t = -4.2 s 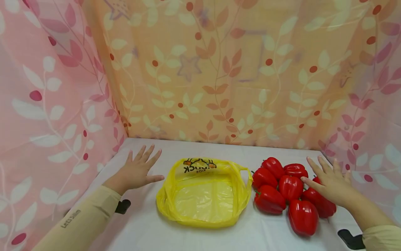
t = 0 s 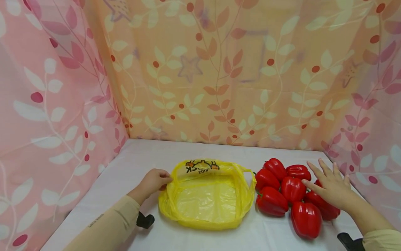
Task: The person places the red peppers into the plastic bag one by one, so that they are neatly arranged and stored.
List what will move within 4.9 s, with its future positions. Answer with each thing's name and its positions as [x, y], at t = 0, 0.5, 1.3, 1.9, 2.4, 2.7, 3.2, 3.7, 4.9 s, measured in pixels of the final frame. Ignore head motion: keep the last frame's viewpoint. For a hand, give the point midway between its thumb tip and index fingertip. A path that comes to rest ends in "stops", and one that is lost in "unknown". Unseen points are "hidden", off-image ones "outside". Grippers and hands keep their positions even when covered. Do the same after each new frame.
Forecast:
right hand: [307, 174] [308, 174] [319, 185] [320, 196] [318, 199] [319, 200] [324, 208] [329, 213] [328, 207]

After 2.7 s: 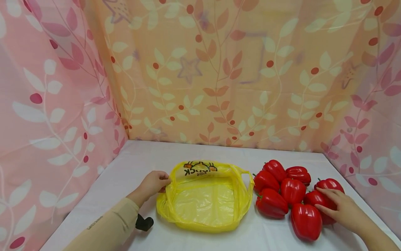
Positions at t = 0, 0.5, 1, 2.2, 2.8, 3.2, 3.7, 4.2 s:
red bell pepper: [320, 207] [322, 210] [323, 211] [322, 206] [322, 199] [321, 194] [306, 183] [289, 175]
right hand: [319, 202] [324, 210] [329, 215] [328, 209] [328, 202] [327, 197] [311, 184] [294, 175]

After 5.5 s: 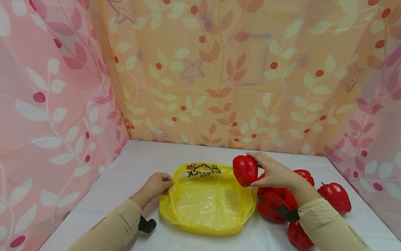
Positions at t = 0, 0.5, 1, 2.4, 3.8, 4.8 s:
red bell pepper: [245, 170] [230, 170] [215, 172] [191, 183] [188, 181] [188, 180]
right hand: [248, 170] [232, 169] [217, 172] [193, 183] [190, 181] [191, 180]

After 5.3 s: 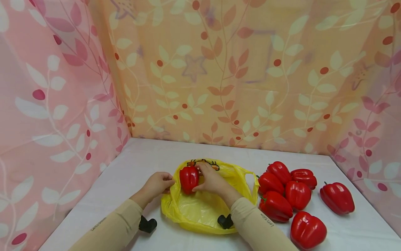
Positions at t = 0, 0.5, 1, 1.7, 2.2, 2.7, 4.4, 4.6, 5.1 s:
right hand: [193, 178] [196, 173] [207, 166] [242, 158] [274, 157] [305, 159] [336, 190] [336, 193] [339, 198]

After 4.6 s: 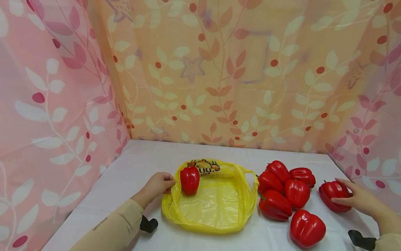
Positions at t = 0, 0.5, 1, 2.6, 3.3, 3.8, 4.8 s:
red bell pepper: [335, 196] [334, 197] [333, 197] [329, 191] [327, 179] [306, 167] [257, 160]
right hand: [335, 191] [337, 196] [337, 197] [335, 191] [333, 180] [312, 167] [261, 159]

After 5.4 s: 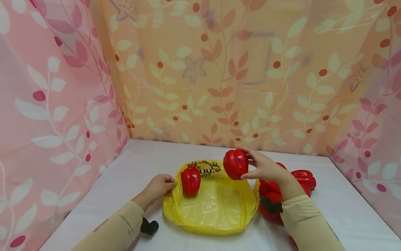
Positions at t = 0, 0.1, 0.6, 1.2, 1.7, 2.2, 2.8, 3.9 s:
red bell pepper: [236, 164] [232, 165] [221, 171] [214, 178] [213, 179] [212, 180] [211, 182] [212, 184]
right hand: [239, 163] [235, 164] [224, 169] [216, 177] [214, 178] stops

